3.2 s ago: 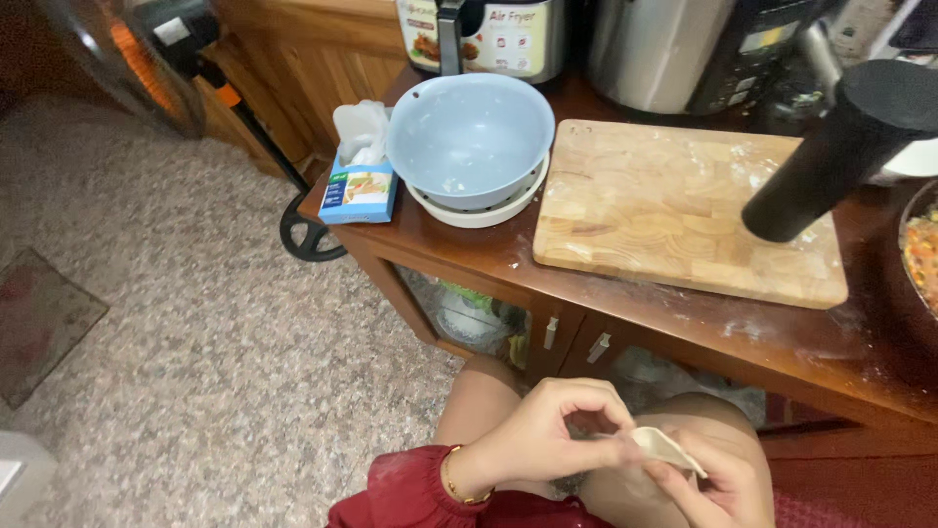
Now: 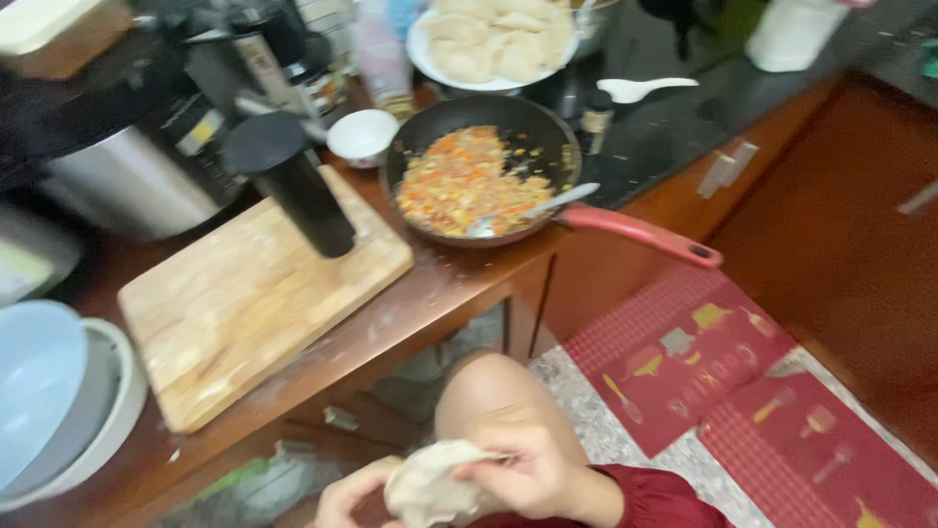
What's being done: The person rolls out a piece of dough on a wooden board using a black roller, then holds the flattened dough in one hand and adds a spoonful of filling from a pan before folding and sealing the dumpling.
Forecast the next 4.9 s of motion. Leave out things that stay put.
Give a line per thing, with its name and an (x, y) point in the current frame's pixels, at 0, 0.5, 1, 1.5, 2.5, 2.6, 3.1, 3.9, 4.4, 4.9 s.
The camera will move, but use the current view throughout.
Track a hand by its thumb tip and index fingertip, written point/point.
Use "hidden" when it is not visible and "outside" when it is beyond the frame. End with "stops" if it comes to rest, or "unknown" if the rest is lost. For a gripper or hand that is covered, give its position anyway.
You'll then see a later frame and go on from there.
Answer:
round dumpling dough wrapper: (437, 481) (435, 486) (442, 467) (438, 487) (431, 472) (437, 484) (415, 476) (426, 461) (425, 473) (416, 466)
left hand: (413, 524)/(421, 483) (416, 505)/(421, 466) (437, 482)/(408, 508) (413, 482)/(391, 508) (425, 483)/(409, 502) (425, 495)/(383, 524) (422, 508)/(381, 527) (412, 484)/(383, 510) (399, 478)/(392, 481) (422, 487)/(418, 473)
right hand: (452, 471)/(493, 473) (444, 481)/(448, 474) (467, 477)/(445, 429) (453, 459)/(462, 459) (442, 470)/(460, 471) (454, 522)/(476, 482) (420, 491)/(449, 495) (438, 452)/(461, 465) (444, 461)/(430, 434) (446, 461)/(445, 447)

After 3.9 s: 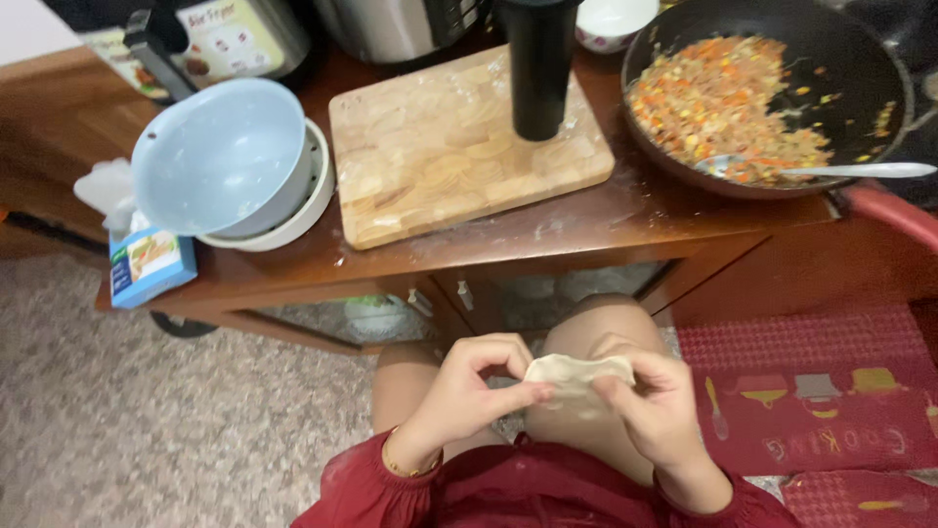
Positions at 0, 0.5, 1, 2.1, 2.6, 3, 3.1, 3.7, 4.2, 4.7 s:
round dumpling dough wrapper: (575, 377) (560, 385) (552, 374) (544, 398) (550, 402) (559, 371) (561, 374) (537, 357) (537, 319) (545, 295)
metal spoon: (813, 170) (813, 170) (813, 170) (813, 170) (813, 170) (813, 170) (813, 170) (813, 170) (813, 170) (776, 128)
left hand: (553, 390)/(515, 397) (540, 378)/(529, 376) (556, 396)/(554, 381) (540, 356)/(506, 392) (550, 364)/(539, 373) (536, 354)/(524, 367) (544, 367)/(536, 366) (493, 297)/(561, 320) (497, 267)/(562, 291) (506, 246)/(567, 265)
right hand: (596, 376)/(605, 397) (579, 383)/(571, 352) (580, 384)/(584, 371) (560, 383)/(589, 415) (549, 381)/(566, 404) (583, 356)/(568, 350) (583, 351)/(565, 350) (790, 203)/(872, 168) (870, 150)/outside (801, 104)/(794, 109)

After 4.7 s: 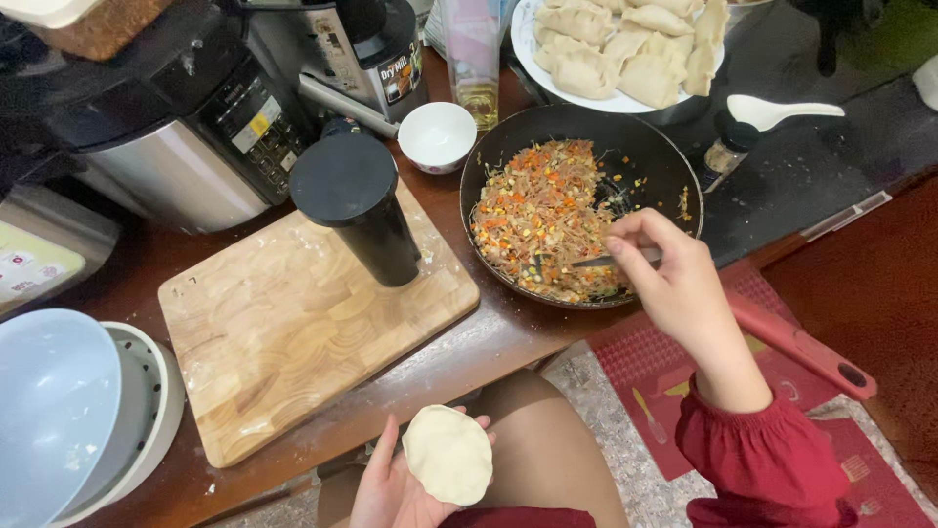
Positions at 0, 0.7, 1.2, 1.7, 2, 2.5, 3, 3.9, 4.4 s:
round dumpling dough wrapper: (448, 455) (442, 454) (444, 460) (443, 461) (442, 460) (442, 459) (446, 458) (520, 304) (532, 305)
metal spoon: (598, 261) (616, 249) (696, 227) (628, 222) (617, 231) (660, 219) (662, 212) (633, 217) (606, 294)
left hand: (395, 413)/(462, 411) (385, 424)/(449, 410) (389, 430)/(457, 417) (388, 432)/(453, 417) (387, 431)/(453, 416) (387, 430)/(448, 413) (389, 430)/(449, 413) (455, 258)/(530, 268) (476, 257)/(547, 272)
right hand: (610, 242)/(606, 244) (640, 245)/(623, 249) (729, 208)/(726, 212) (654, 231)/(639, 226) (628, 243)/(622, 234) (684, 214)/(669, 216) (714, 205)/(694, 210) (699, 186)/(675, 197) (691, 302)/(660, 298)

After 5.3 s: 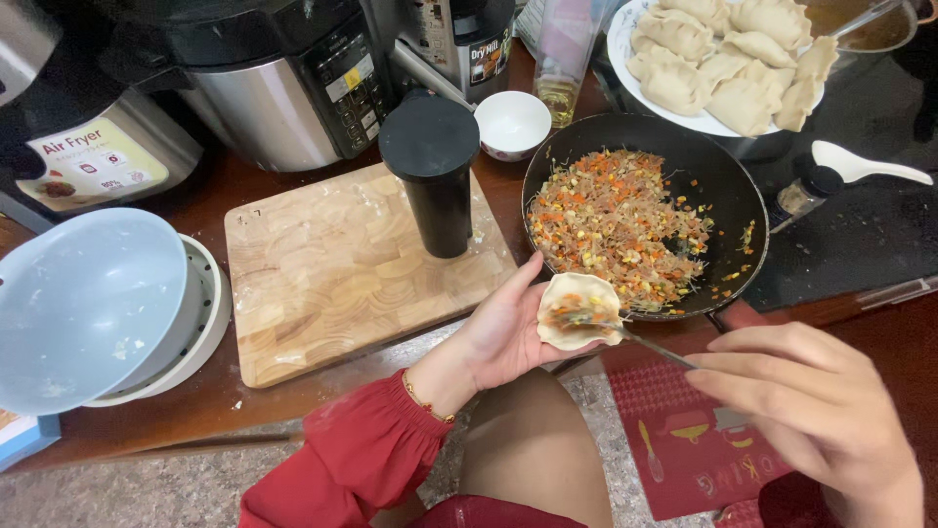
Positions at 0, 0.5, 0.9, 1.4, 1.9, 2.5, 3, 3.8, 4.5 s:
metal spoon: (645, 342) (695, 358) (671, 347) (630, 350) (709, 350) (657, 336) (612, 347) (618, 345) (739, 288)
left hand: (543, 254)/(602, 284) (537, 256)/(598, 283) (542, 259)/(604, 282) (546, 266)/(608, 293) (533, 271)/(597, 292) (549, 251)/(603, 265) (554, 232)/(616, 279) (557, 233)/(617, 284) (549, 245)/(602, 266)
right hand: (740, 405)/(697, 383) (789, 422)/(756, 393) (791, 408)/(756, 380) (708, 387)/(685, 383) (808, 401)/(777, 390) (740, 414)/(705, 383) (714, 481)/(664, 398) (714, 476)/(668, 394) (831, 339)/(812, 323)

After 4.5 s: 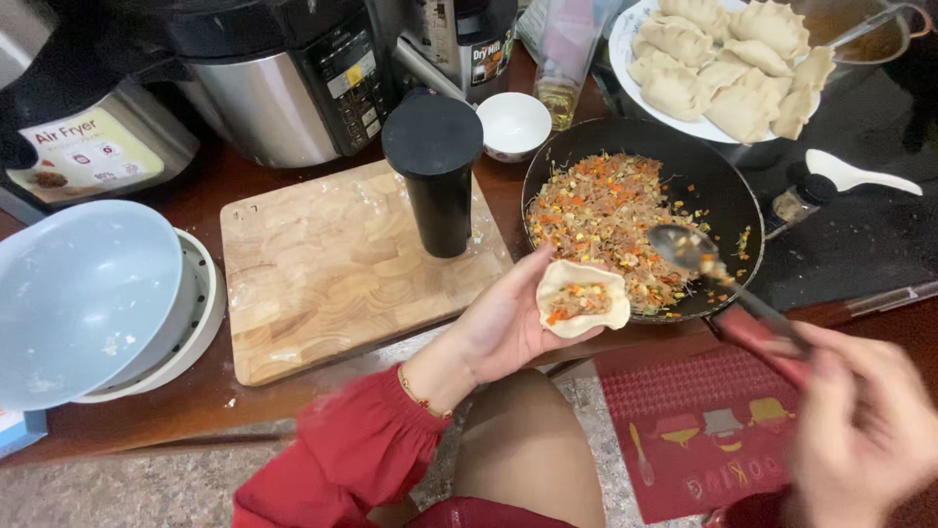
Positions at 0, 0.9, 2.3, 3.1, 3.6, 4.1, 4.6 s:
round dumpling dough wrapper: (582, 299) (445, 444) (415, 516) outside outside outside outside
metal spoon: (740, 293) (625, 318) stops
left hand: (550, 247)/(602, 270) (408, 419)/(458, 400) (383, 483)/(434, 466) outside/(454, 513) outside outside outside
right hand: (830, 346)/(811, 329) (526, 446)/(525, 430) (530, 398)/(539, 398) outside outside outside outside

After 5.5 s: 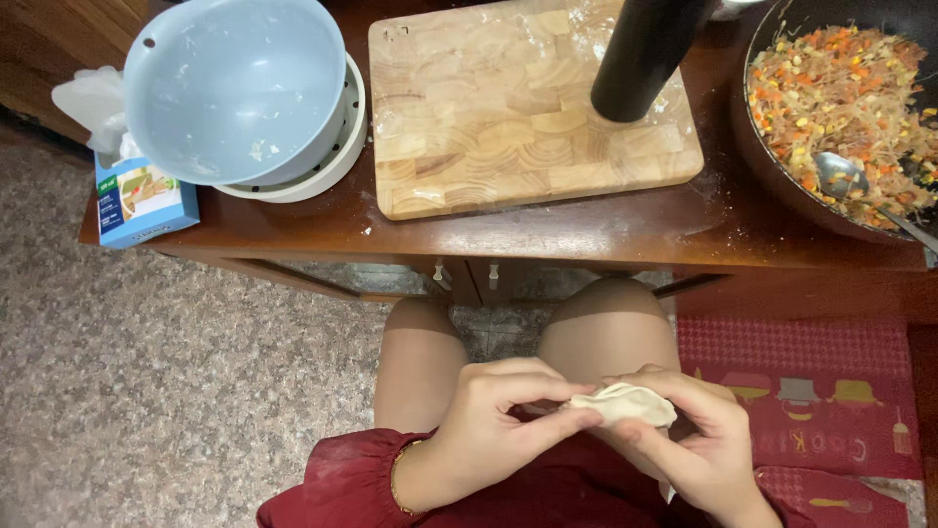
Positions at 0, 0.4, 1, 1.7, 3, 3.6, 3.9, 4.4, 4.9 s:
round dumpling dough wrapper: (624, 405) (617, 411) (613, 402) (594, 405) (564, 414) (554, 408) (556, 426) (545, 426) (549, 431)
left hand: (597, 419)/(592, 399) (594, 443)/(582, 395) (587, 418)/(582, 391) (576, 405)/(571, 395) (574, 408)/(570, 405) (568, 422)/(566, 401) (579, 446)/(584, 422) (585, 452)/(570, 426) (592, 454)/(569, 426)
right hand: (615, 433)/(612, 387) (606, 435)/(600, 397) (605, 426)/(604, 383) (610, 416)/(594, 398) (600, 432)/(619, 433) (632, 443)/(606, 425) (604, 461)/(595, 449) (610, 443)/(623, 434) (592, 445)/(621, 466)

